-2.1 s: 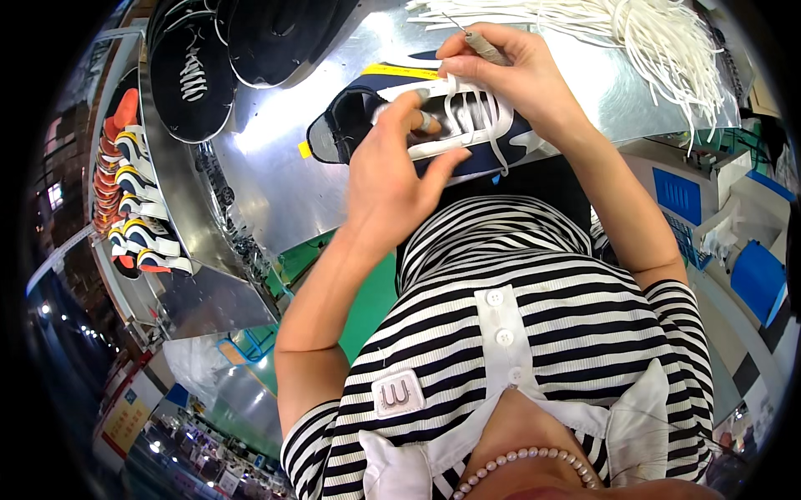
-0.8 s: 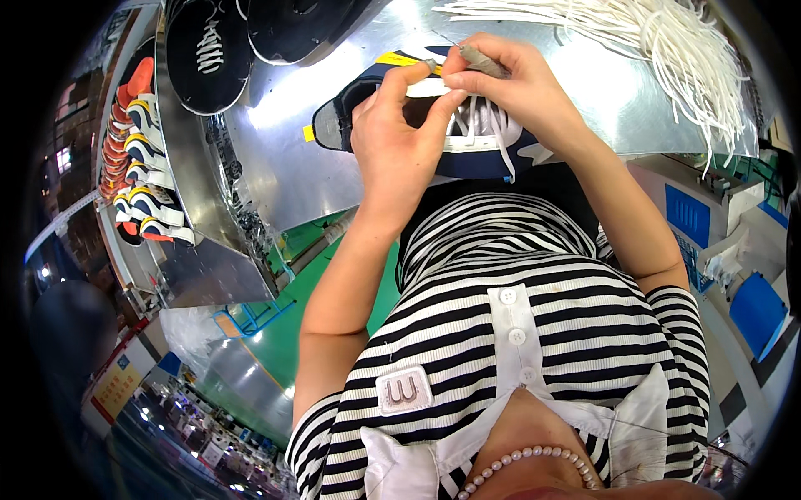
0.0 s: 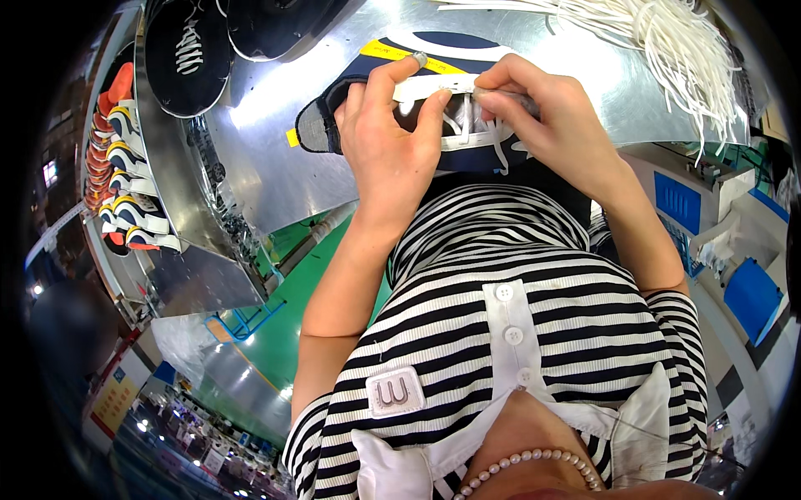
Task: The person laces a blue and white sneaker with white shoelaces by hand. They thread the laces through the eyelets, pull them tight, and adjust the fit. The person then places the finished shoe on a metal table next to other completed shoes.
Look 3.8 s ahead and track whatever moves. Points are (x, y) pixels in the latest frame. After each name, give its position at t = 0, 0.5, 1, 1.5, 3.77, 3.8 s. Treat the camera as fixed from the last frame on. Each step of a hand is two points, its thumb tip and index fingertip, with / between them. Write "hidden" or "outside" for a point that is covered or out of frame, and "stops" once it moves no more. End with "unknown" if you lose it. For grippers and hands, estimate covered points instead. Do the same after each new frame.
navy and white sneaker upper: (425, 102) (439, 98) (451, 85) (443, 39) (447, 69) (449, 70)
white shoelace: (473, 115) (471, 112) (481, 90) (467, 46) (490, 62) (491, 63)
lacing hook tool with wrapped handle: (511, 100) (555, 88) (521, 144) (565, 124) (542, 118) (539, 125)
left hand: (443, 98)/(417, 70) (428, 99)/(406, 64) (463, 153)/(452, 105) (462, 82)/(449, 63) (482, 99)/(459, 85) (482, 99)/(459, 86)
right hand: (483, 99)/(486, 88) (535, 90)/(532, 74) (506, 143)/(519, 132) (539, 125)/(530, 106) (525, 113)/(531, 101) (525, 124)/(529, 113)

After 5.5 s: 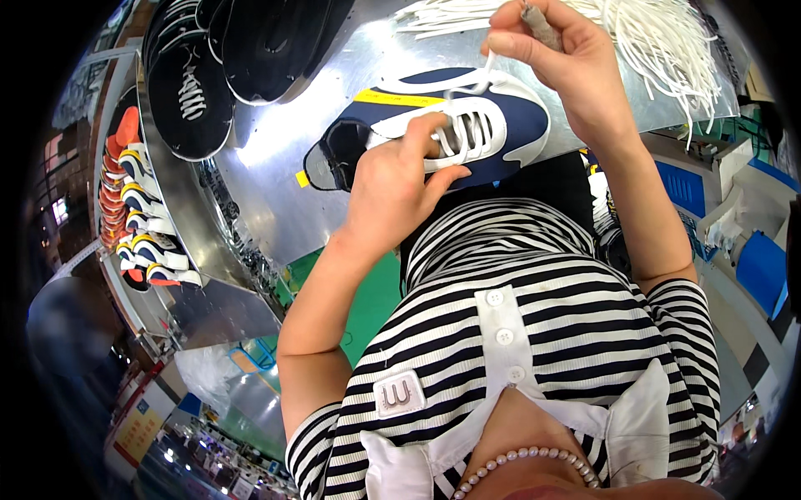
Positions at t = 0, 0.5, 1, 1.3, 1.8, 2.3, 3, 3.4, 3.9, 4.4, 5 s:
navy and white sneaker upper: (428, 130) (429, 135) (412, 141) (411, 139) (427, 137) (420, 125) (421, 109) (414, 115) (410, 125) (408, 122) (414, 126)
white shoelace: (466, 122) (470, 134) (455, 139) (456, 138) (455, 147) (438, 121) (426, 106) (442, 112) (438, 107) (435, 110) (443, 116)
lacing hook tool with wrapped handle: (539, 25) (499, 62) (467, 94) (492, 112) (509, 93) (526, 74) (488, 238) (531, 146) (482, 110) (483, 141) hidden
left hand: (462, 174)/(442, 122) (463, 179)/(438, 119) (438, 126)/(404, 104) (439, 128)/(408, 100) (432, 137)/(414, 97) (419, 130)/(390, 91) (398, 83)/(391, 72) (423, 155)/(391, 118) (431, 151)/(413, 131) (439, 143)/(412, 129) (439, 160)/(433, 141)

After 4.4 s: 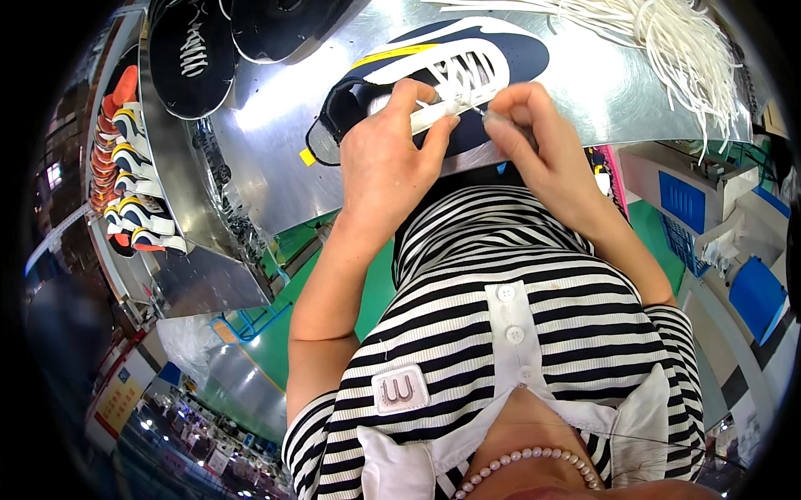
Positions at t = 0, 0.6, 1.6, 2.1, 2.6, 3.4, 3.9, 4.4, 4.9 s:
navy and white sneaker upper: (428, 90) (435, 95) (398, 136) (178, 68) (170, 63) stops
white shoelace: (458, 82) (467, 89) (451, 116) (183, 67) (165, 63) stops
lacing hook tool with wrapped handle: (503, 122) hidden (512, 72) (517, 100) (590, 2) (585, 31) (471, 55) (490, 59) (504, 71)
navy and white sneaker upper: (288, 22) (288, 22) (288, 22) (288, 22) (288, 22) (288, 22) (396, 100) (400, 69) (394, 75)
white shoelace: hidden hidden hidden hidden hidden (512, 159) (454, 124) (469, 112) (480, 120)
left hand: (455, 118)/(428, 100) (452, 137)/(449, 115) (378, 179)/(402, 145) (229, 9)/(208, 16) (295, 49)/(275, 30) (458, 160)/(473, 164) (377, 35)/(414, 73) (434, 49)/(444, 41) (434, 52)/(436, 39)
right hand: (485, 129)/(498, 114) (481, 127)/(489, 121) (510, 76)/(501, 69) (493, 100)/(495, 95) (579, 7)/outside (544, 34)/(524, 33) (437, 56)/(447, 40) (457, 63)/(476, 39) (477, 69)/(480, 57)

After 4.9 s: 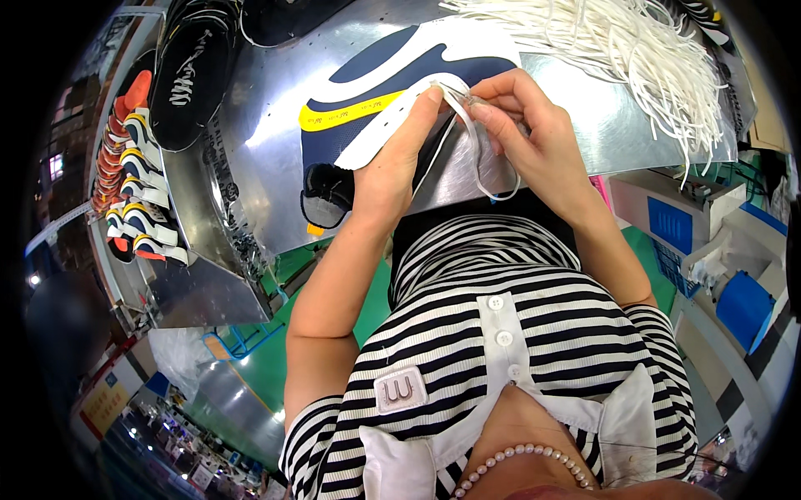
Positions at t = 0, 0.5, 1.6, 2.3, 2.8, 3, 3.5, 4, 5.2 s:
lacing hook tool with wrapped handle: (498, 112) hidden (527, 44) (552, 201) (499, 105) (478, 70) (500, 125) (443, 120) (518, 74)
navy and white sneaker upper: (400, 112) (398, 148) (392, 98) (252, 54) (397, 117) (393, 114) (397, 110) (399, 123) (387, 100)
white shoelace: (476, 156) (490, 199) (439, 124) (387, 77) (466, 98) (448, 90) (442, 66) (452, 71) (475, 127)
left hand: (438, 94)/(439, 81) (467, 126)/(466, 103) (410, 126)/(391, 106) (243, 91)/(212, 89) (406, 142)/(401, 114) (427, 118)/(418, 95) (446, 100)/(424, 107) (442, 131)/(441, 111) (410, 93)/(406, 89)
right hand: (475, 111)/(478, 99) (470, 106)/(475, 105) (493, 47)/(494, 33) (538, 211)/(545, 202) (467, 116)/(464, 104) (446, 83)/(444, 73) (480, 122)/(483, 120) (454, 114)/(464, 101) (486, 77)/(497, 68)

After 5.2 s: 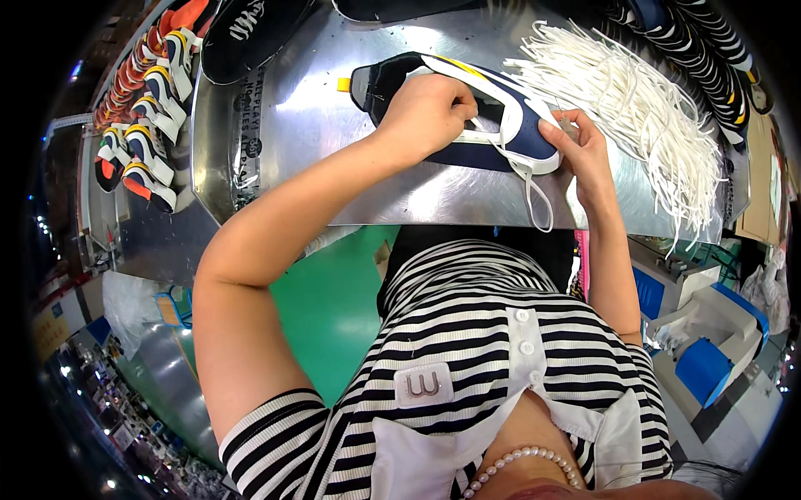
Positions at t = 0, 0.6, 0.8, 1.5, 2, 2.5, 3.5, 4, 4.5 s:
lacing hook tool with wrapped handle: (566, 129) (581, 149) (614, 162) (549, 135) (572, 136) (600, 138) (538, 144) (554, 160) hidden
navy and white sneaker upper: (457, 112) (514, 115) (548, 141) (539, 134) (527, 130) (529, 129) (499, 138) (503, 143) (504, 146)
white shoelace: (513, 162) (504, 157) (372, 101) (478, 114) (416, 90) (525, 182) (509, 154) (521, 182) (536, 183)
left hand: (472, 114)/(467, 109) (405, 73)/(406, 64) (186, 107)/(183, 106) (439, 82)/(448, 83) (310, 54)/(323, 48) (469, 163)/(478, 151) (515, 133)/(507, 130) (514, 136)/(507, 130) (512, 144)/(512, 150)
right hand: (541, 123)/(548, 118) (553, 143)/(556, 139) (591, 159)/(589, 152) (531, 134)/(545, 142) (555, 127)/(548, 132) (593, 127)/(577, 124) (523, 142)/(535, 121) (547, 156)/(548, 156) (507, 155)/(527, 132)

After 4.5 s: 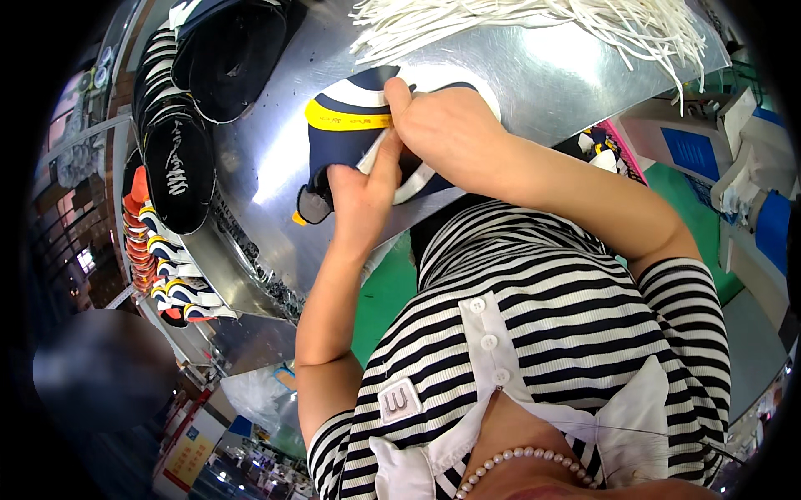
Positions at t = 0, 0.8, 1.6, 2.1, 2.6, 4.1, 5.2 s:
navy and white sneaker upper: (394, 135) (404, 134) (412, 132) (399, 143) (398, 134) (410, 147) (395, 160)
white shoelace: (451, 143) (462, 136) (447, 112) (439, 128) (425, 117) (440, 134) (429, 163)
left hand: (395, 130)/(404, 132) (240, 268)/(233, 236) (284, 194)/(287, 169) (425, 168)/(413, 168) (423, 153)/(390, 145) (439, 179)/(408, 164) (405, 151)/(377, 127)
right hand: (413, 134)/(410, 100) (410, 68)/(414, 56) (414, 58)/(416, 55) (426, 54)/(420, 50) (458, 158)/(454, 139) (400, 59)/(389, 50) (419, 136)/(430, 121)

